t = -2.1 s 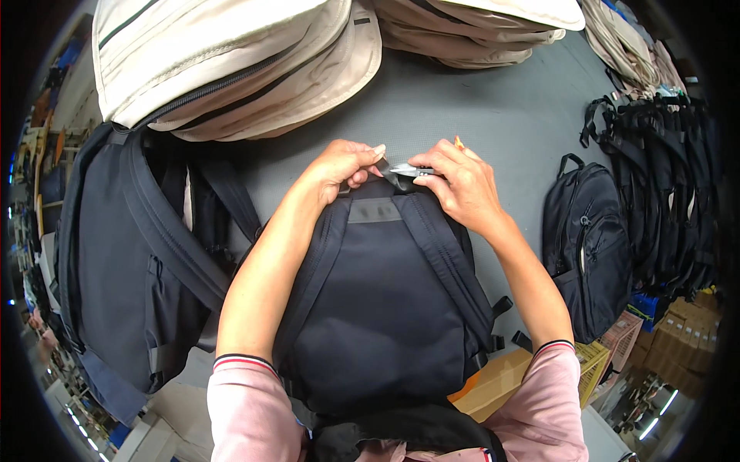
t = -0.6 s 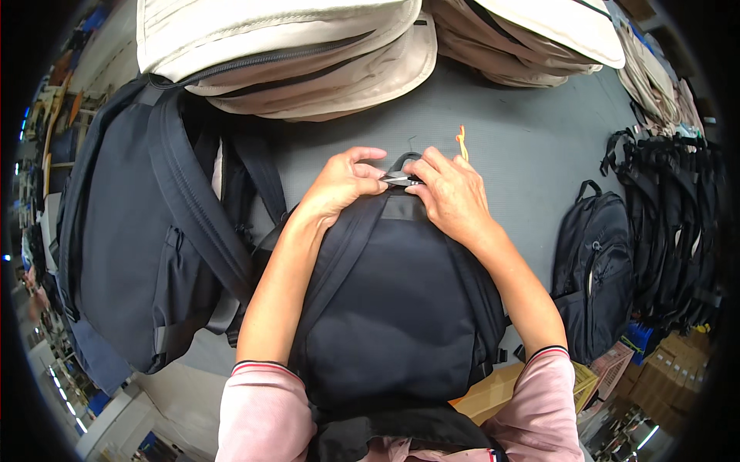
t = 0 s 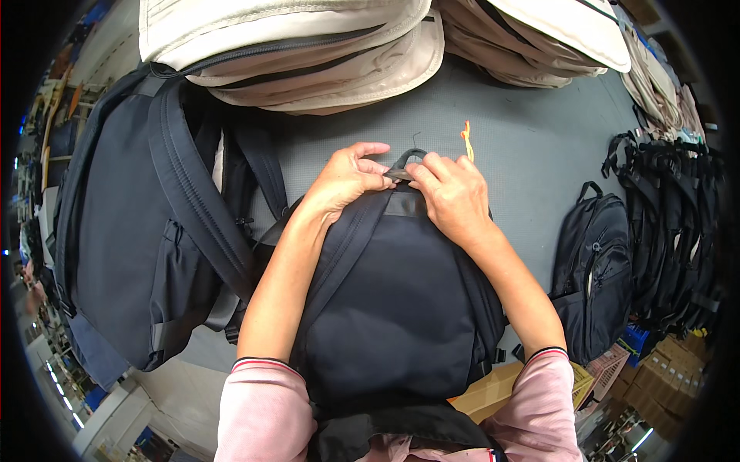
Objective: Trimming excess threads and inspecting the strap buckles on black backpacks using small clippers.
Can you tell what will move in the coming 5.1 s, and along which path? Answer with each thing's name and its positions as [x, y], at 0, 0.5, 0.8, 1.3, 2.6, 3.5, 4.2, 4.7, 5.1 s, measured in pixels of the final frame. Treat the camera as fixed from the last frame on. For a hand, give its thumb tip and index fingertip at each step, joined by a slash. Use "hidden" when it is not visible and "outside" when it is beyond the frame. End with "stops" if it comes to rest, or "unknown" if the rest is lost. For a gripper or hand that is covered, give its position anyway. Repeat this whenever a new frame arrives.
black backpack: [394, 296] [395, 294] [391, 294] [391, 295] [399, 291] [390, 290] [387, 294] [385, 296] [390, 320]
small thread clippers with orange cord: [407, 174] [406, 156] [418, 163] [403, 179] [498, 290] [466, 346] [415, 238] [382, 201] [413, 263]
left hand: [385, 183]/[386, 151] [388, 182]/[383, 143] [377, 185]/[383, 143] [378, 182]/[383, 142] [331, 271]/[318, 237] [342, 351]/[323, 340] [343, 351]/[319, 336] [342, 213]/[344, 173] [351, 241]/[363, 212]
right hand: [418, 183]/[413, 170] [405, 164]/[404, 154] [407, 172]/[413, 157] [409, 189]/[407, 175] [475, 295]/[493, 290] [451, 350]/[472, 347] [406, 239]/[407, 230] [359, 215]/[383, 199] [376, 264]/[402, 244]

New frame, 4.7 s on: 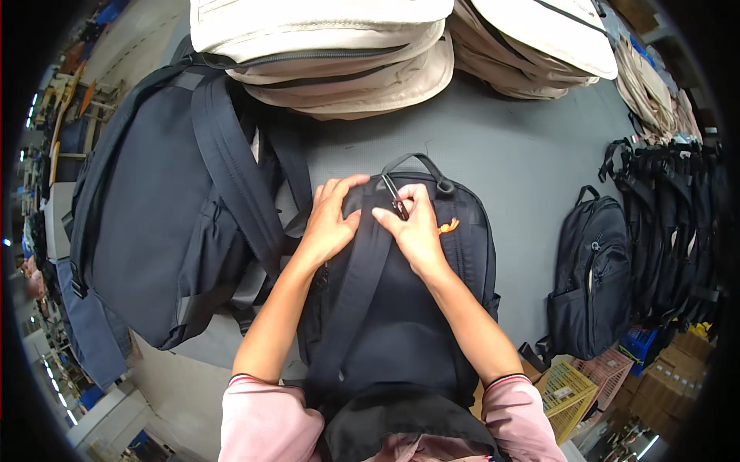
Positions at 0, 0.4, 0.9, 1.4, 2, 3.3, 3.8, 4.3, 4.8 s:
black backpack: [399, 289] [405, 309] [400, 315] [401, 315] [401, 317] [420, 303] [417, 308] [412, 334] [415, 342]
small thread clippers with orange cord: [397, 201] [426, 255] [426, 262] [414, 259] [421, 264] [541, 373] [452, 320] [438, 329] [441, 369]
left hand: [359, 212]/[363, 175] [369, 236]/[380, 210] [395, 259]/[382, 226] [398, 259]/[388, 231] [396, 264]/[388, 231] [350, 400]/[340, 362] [403, 238]/[412, 239] [413, 369]/[414, 347] [411, 376]/[403, 365]
right hand: [375, 213]/[397, 200] [393, 256]/[416, 237] [415, 273]/[428, 250] [411, 264]/[421, 248] [417, 268]/[426, 254] [510, 392]/[517, 367] [443, 305]/[454, 295] [424, 334]/[437, 321] [439, 373]/[446, 365]

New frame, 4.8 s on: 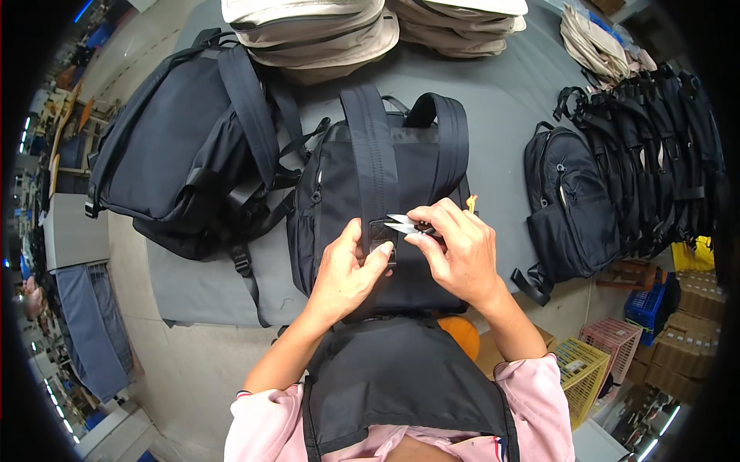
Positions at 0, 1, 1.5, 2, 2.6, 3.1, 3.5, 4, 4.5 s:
small thread clippers with orange cord: [414, 226] [385, 211] [381, 174] [394, 236] [413, 219] [378, 254] [369, 236] [522, 204] [461, 202]
left hand: [389, 244]/[381, 241] [386, 270]/[386, 261] [388, 264]/[386, 246] [344, 223]/[363, 238] [351, 203]/[362, 211] [370, 163]/[381, 166] [301, 206]/[315, 197] [381, 264]/[382, 228] [410, 225]/[412, 223]
right hand: [414, 235]/[417, 217] [367, 220]/[378, 194] [371, 169]/[363, 185] [395, 244]/[401, 224] [408, 233]/[415, 218] [378, 251]/[366, 235] [378, 243]/[373, 235] [483, 205]/[485, 203] [442, 206]/[452, 190]

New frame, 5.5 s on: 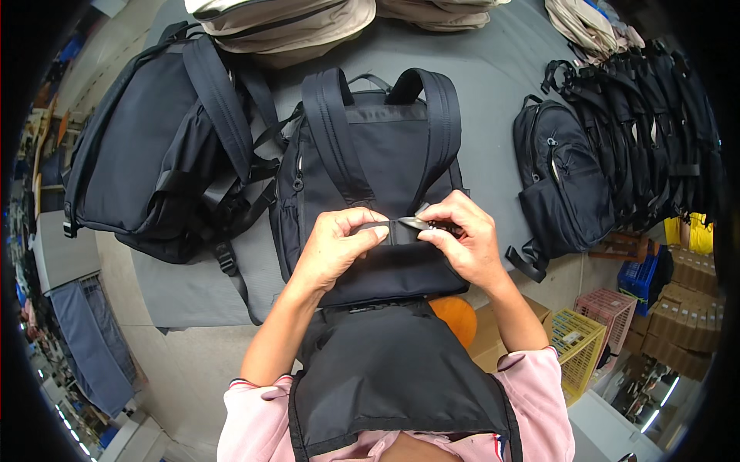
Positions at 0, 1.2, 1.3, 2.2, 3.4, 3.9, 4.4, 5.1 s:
black backpack: [372, 194] [377, 185] [375, 186] [353, 206] [394, 196] [409, 199] [415, 190] [421, 193]
small thread clippers with orange cord: [425, 225] [422, 224] [420, 225] [384, 303] [412, 304] [433, 304] [460, 292] [485, 275]
left hand: [385, 232]/[391, 228] [393, 223]/[392, 199] [393, 223]/[391, 201] [297, 246]/[282, 245] [356, 232]/[375, 231] [378, 291]/[363, 286] [408, 275]/[408, 276] [414, 281]/[419, 278]
right hand: [419, 237]/[423, 220] [425, 234]/[430, 214] [425, 235]/[430, 216] [379, 295]/[372, 277] [418, 298]/[413, 288] [436, 294]/[438, 285] [430, 282]/[446, 275] [465, 270]/[463, 273]

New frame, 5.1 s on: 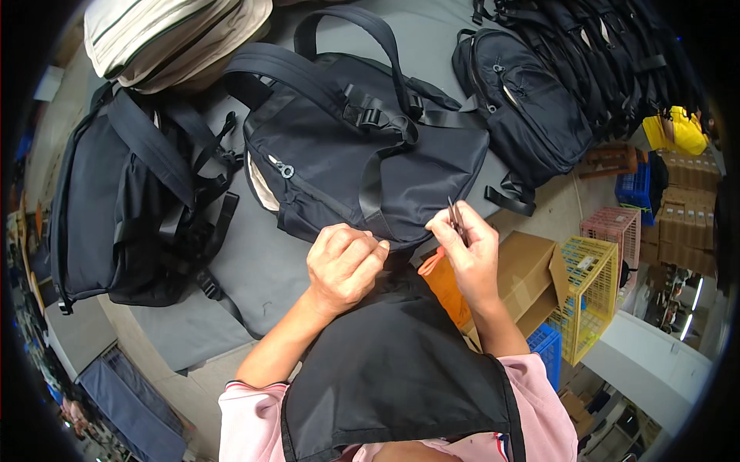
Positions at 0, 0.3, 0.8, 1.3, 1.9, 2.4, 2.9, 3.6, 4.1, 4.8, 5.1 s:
black backpack: [358, 156] [368, 151] [348, 167] [357, 158] [350, 171] [356, 170] [350, 170] [341, 173] [336, 175] [309, 181] [307, 184]
small thread clippers with orange cord: [457, 222] [459, 244] [466, 180] [461, 176] [466, 194] [455, 180] [473, 200] [456, 202] [494, 208] [403, 170] [391, 166]
left hand: [382, 250]/[383, 245] [369, 266]/[369, 260] [415, 228]/[415, 219] [446, 156]/[447, 139] [436, 163]/[430, 172] stops
right hand: [433, 222]/[432, 227] [433, 229]/[427, 233] [445, 180]/[454, 170] [439, 175]/[448, 163] [447, 203]/[456, 179] [450, 186]/[451, 177] [455, 206]/[460, 197] [462, 209]/[463, 194] [472, 197]/[473, 187] [382, 174]/[402, 181] [377, 170]/[381, 182]

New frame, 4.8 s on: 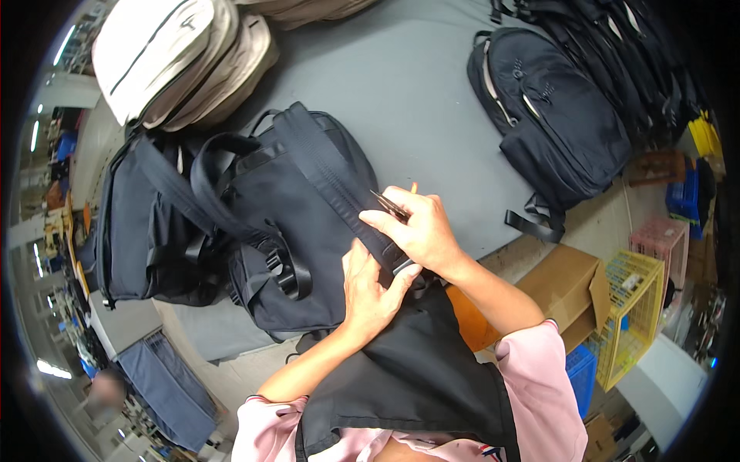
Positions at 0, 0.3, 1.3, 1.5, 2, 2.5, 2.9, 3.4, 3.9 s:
small thread clippers with orange cord: [393, 208] [381, 204] [409, 240] [416, 236] [409, 241] [419, 245] [417, 249] [428, 250] [424, 253]
left hand: [421, 273]/[397, 253] [397, 270]/[373, 269] [393, 261]/[388, 239] [394, 261]/[389, 237] [392, 260]/[388, 237] [393, 258]/[389, 239] [394, 259]/[389, 240] [397, 261]/[392, 241] [404, 266]/[399, 244]
right hand: [369, 214]/[393, 219] [363, 211]/[373, 219] [414, 245]/[417, 228] [413, 240]/[416, 226] [417, 248]/[419, 232] [416, 251]/[422, 229] [417, 257]/[420, 233] [422, 259]/[429, 236] [424, 259]/[426, 239]

